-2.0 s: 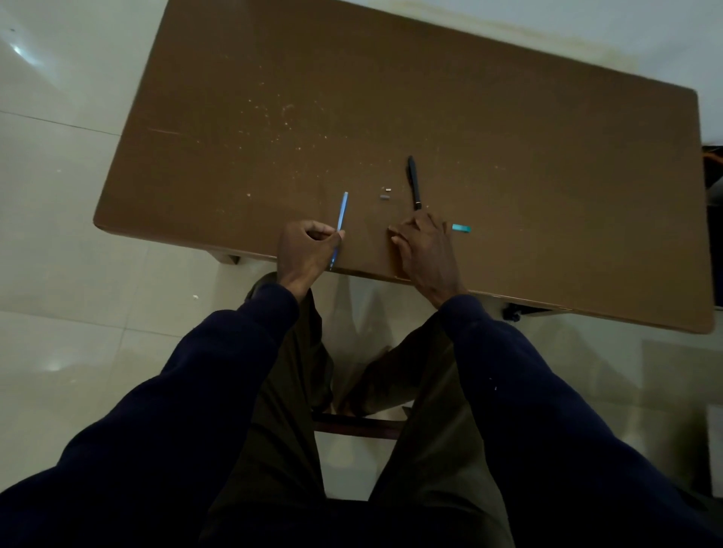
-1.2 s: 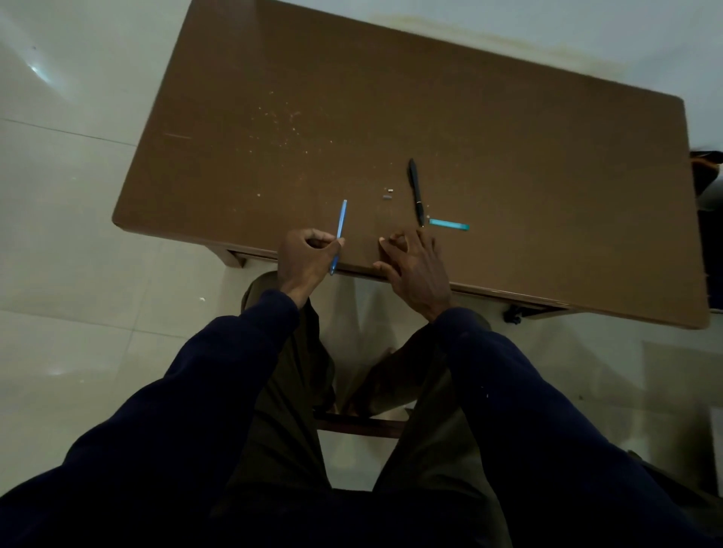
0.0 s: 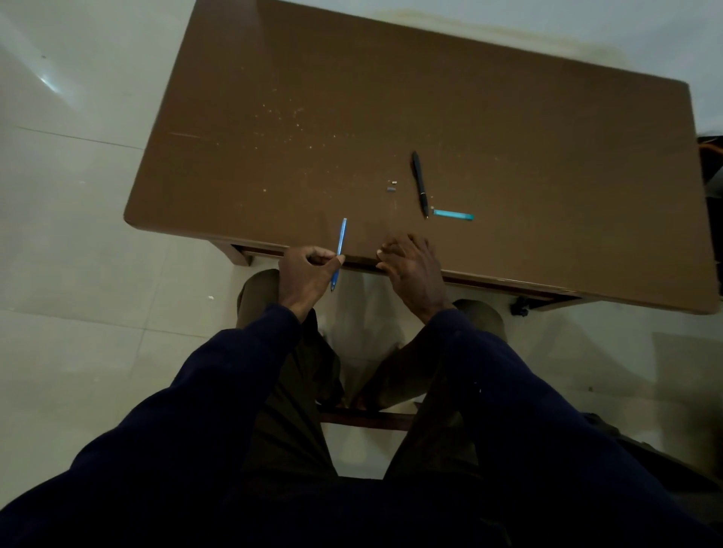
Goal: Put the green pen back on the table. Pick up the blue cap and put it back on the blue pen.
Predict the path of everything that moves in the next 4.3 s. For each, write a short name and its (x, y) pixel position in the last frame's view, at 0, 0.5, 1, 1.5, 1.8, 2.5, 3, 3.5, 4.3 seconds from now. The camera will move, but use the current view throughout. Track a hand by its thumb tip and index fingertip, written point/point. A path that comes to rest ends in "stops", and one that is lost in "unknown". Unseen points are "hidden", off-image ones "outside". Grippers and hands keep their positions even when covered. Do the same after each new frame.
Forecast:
blue pen: (339, 253) (340, 252) (342, 246) (363, 230) (379, 225) (379, 226) (381, 223) (376, 222) (341, 221)
left hand: (341, 259)/(336, 257) (341, 257)/(336, 256) (343, 251)/(337, 250) (364, 241)/(359, 235) (379, 238)/(374, 231) (386, 234)/(380, 222) (386, 232)/(381, 222) (380, 230)/(372, 220) (345, 231)/(338, 219)
right hand: (384, 265)/(383, 255) (384, 262)/(385, 261) (385, 249)/(387, 246) (417, 206)/(417, 203) (438, 183)/(431, 180) (439, 178)/(434, 177) (433, 176)/(429, 176) (408, 185)/(407, 183) (402, 176)/(399, 183)

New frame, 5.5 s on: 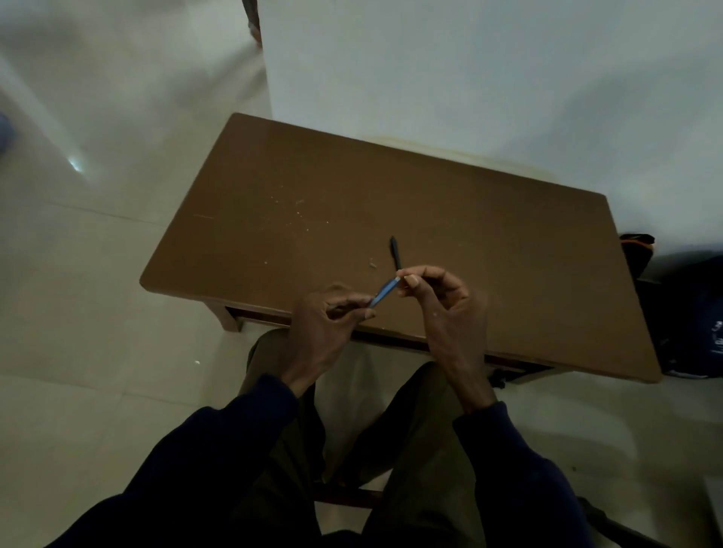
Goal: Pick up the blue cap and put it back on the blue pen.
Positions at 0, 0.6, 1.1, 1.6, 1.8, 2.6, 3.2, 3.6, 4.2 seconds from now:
blue pen: (374, 302) (382, 307) (385, 313) (382, 316) (381, 316) (382, 310) stops
left hand: (370, 312)/(371, 295) (378, 317)/(376, 299) (382, 322)/(382, 307) (380, 325)/(379, 308) (379, 325)/(379, 309) (378, 319)/(379, 301) (384, 318)/(382, 294) (383, 317)/(377, 297) (385, 318)/(384, 295)
right hand: (411, 278)/(405, 275) (421, 279)/(414, 276) (428, 286)/(423, 281) (424, 289)/(418, 285) (424, 290)/(417, 289) (428, 287)/(423, 284) (417, 288)/(414, 283) (449, 294)/(439, 279) (441, 304)/(428, 292)

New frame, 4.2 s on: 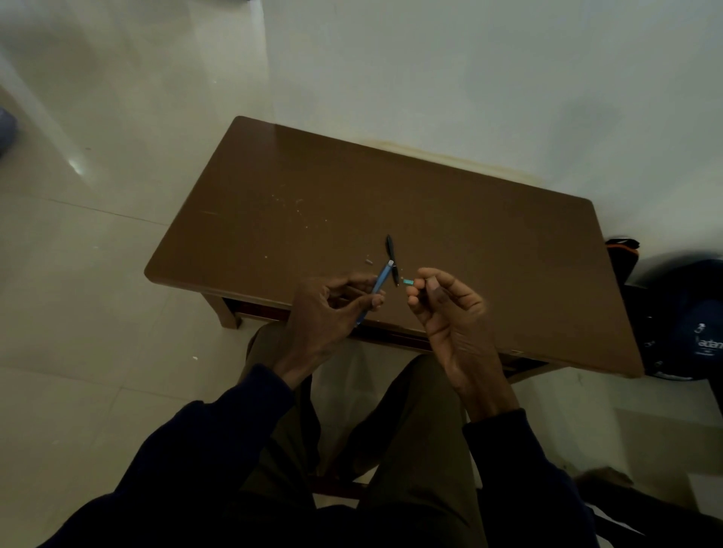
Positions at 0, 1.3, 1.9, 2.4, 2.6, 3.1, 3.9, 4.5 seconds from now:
blue pen: (375, 292) (374, 291) (373, 296) (380, 304) (380, 306) (357, 287) (346, 270) (345, 269)
tiny white and silver pen plug: hidden (395, 272) (400, 279) (409, 290) (410, 290) (376, 269) (355, 251) (355, 248)
left hand: (379, 299)/(378, 278) (373, 300)/(371, 279) (377, 302)/(376, 281) (381, 311)/(380, 289) (382, 314)/(383, 291) (359, 291)/(355, 276) (353, 276)/(346, 268) (351, 275)/(345, 264)
right hand: (430, 286)/(419, 276) (404, 273)/(403, 267) (410, 279)/(408, 273) (419, 285)/(416, 284) (420, 286)/(415, 286) (383, 267)/(381, 263) (370, 259)/(370, 257) (370, 257)/(369, 255)

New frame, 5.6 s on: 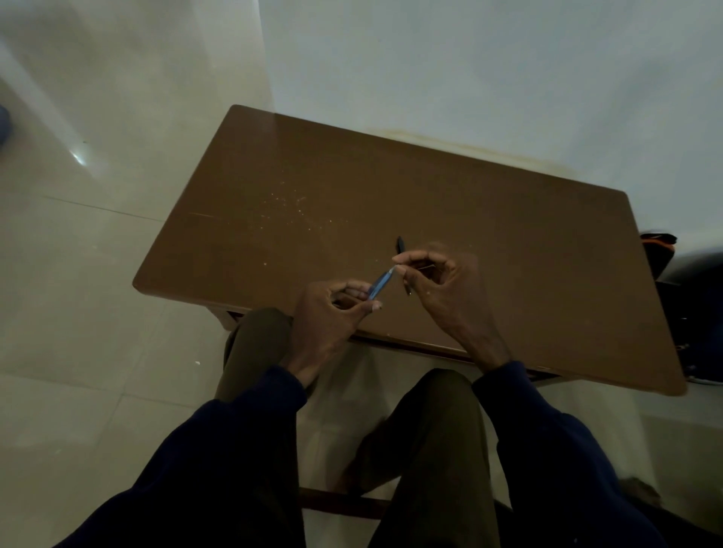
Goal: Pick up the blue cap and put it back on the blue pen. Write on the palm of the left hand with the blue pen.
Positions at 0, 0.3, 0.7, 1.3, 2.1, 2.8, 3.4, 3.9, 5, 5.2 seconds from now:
blue pen: (373, 294) (371, 297) (370, 300) (357, 290) (375, 274) (379, 257) (396, 254) (406, 254) (418, 248) (421, 248)
small translucent blue cap: (393, 268) (394, 274) (391, 279) (373, 261) (385, 244) (387, 238) (409, 236) (425, 235) (448, 229) (451, 228)
left hand: (379, 304)/(372, 289) (378, 304)/(368, 289) (377, 305)/(366, 290) (367, 300)/(358, 285) (385, 275)/(375, 266) (386, 260)/(375, 249) (398, 259)/(390, 253) (396, 261)/(396, 257) (364, 248)/(387, 274) (362, 250)/(386, 275)
right hand: (400, 266)/(398, 262) (400, 269)/(397, 264) (397, 276)/(393, 271) (418, 292)/(418, 284) (424, 281)/(422, 276) (435, 282)/(435, 277) (424, 250)/(422, 248) (430, 234)/(421, 235) (444, 224)/(433, 241) (449, 222)/(435, 243)

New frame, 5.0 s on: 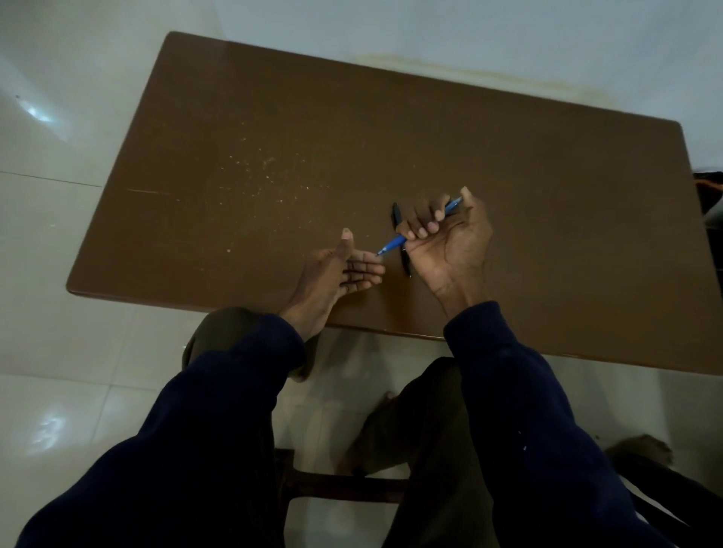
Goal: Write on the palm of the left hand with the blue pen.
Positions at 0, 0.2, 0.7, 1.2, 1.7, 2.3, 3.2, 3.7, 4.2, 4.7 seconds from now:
blue pen: (419, 227) (423, 229) (447, 241) (482, 228) (481, 226) (479, 227) (476, 233) stops
small translucent blue cap: (459, 200) (464, 200) (491, 190) (554, 153) (557, 149) (553, 150) (547, 161) stops
left hand: (347, 229)/(379, 260) (345, 233)/(378, 263) (347, 249)/(398, 280) (356, 253)/(417, 293) (348, 255)/(413, 296) (346, 255)/(411, 294) (346, 254)/(410, 292) (347, 254)/(408, 293) stops
right hand: (454, 191)/(439, 218) (460, 191)/(442, 223) (478, 171)/(471, 232) (531, 134)/(520, 218) (532, 126)/(525, 216) (529, 129)/(520, 220) (526, 137)/(522, 226) stops

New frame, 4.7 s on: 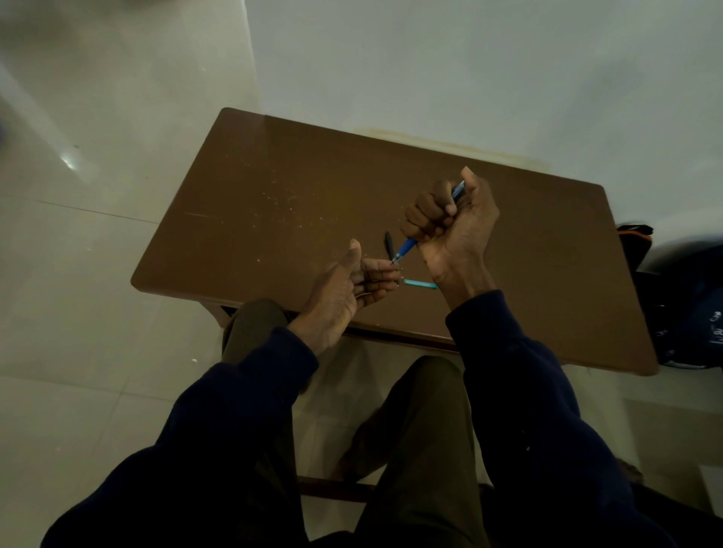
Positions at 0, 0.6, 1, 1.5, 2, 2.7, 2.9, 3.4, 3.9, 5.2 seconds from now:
blue pen: (429, 221) (428, 222) (430, 223) (427, 224) (427, 223) (428, 224) (428, 223) (427, 223) (428, 225) (403, 237)
small translucent blue cap: (463, 183) (463, 184) (466, 184) (461, 187) (461, 187) (462, 189) (463, 186) (462, 186) (466, 189) (424, 205)
left hand: (355, 243)/(392, 270) (354, 243)/(391, 270) (353, 244)/(390, 272) (352, 244)/(389, 271) (353, 244)/(390, 271) (355, 243)/(389, 271) (354, 243)/(388, 271) (355, 243)/(389, 273) (349, 247)/(386, 275) (381, 270)/(381, 265)
right hand: (454, 177)/(451, 215) (461, 172)/(449, 217) (464, 173)/(451, 217) (452, 180)/(450, 217) (451, 180)/(451, 214) (453, 181)/(452, 214) (455, 178)/(450, 215) (456, 178)/(450, 214) (463, 178)/(449, 215) (432, 189)/(409, 217)

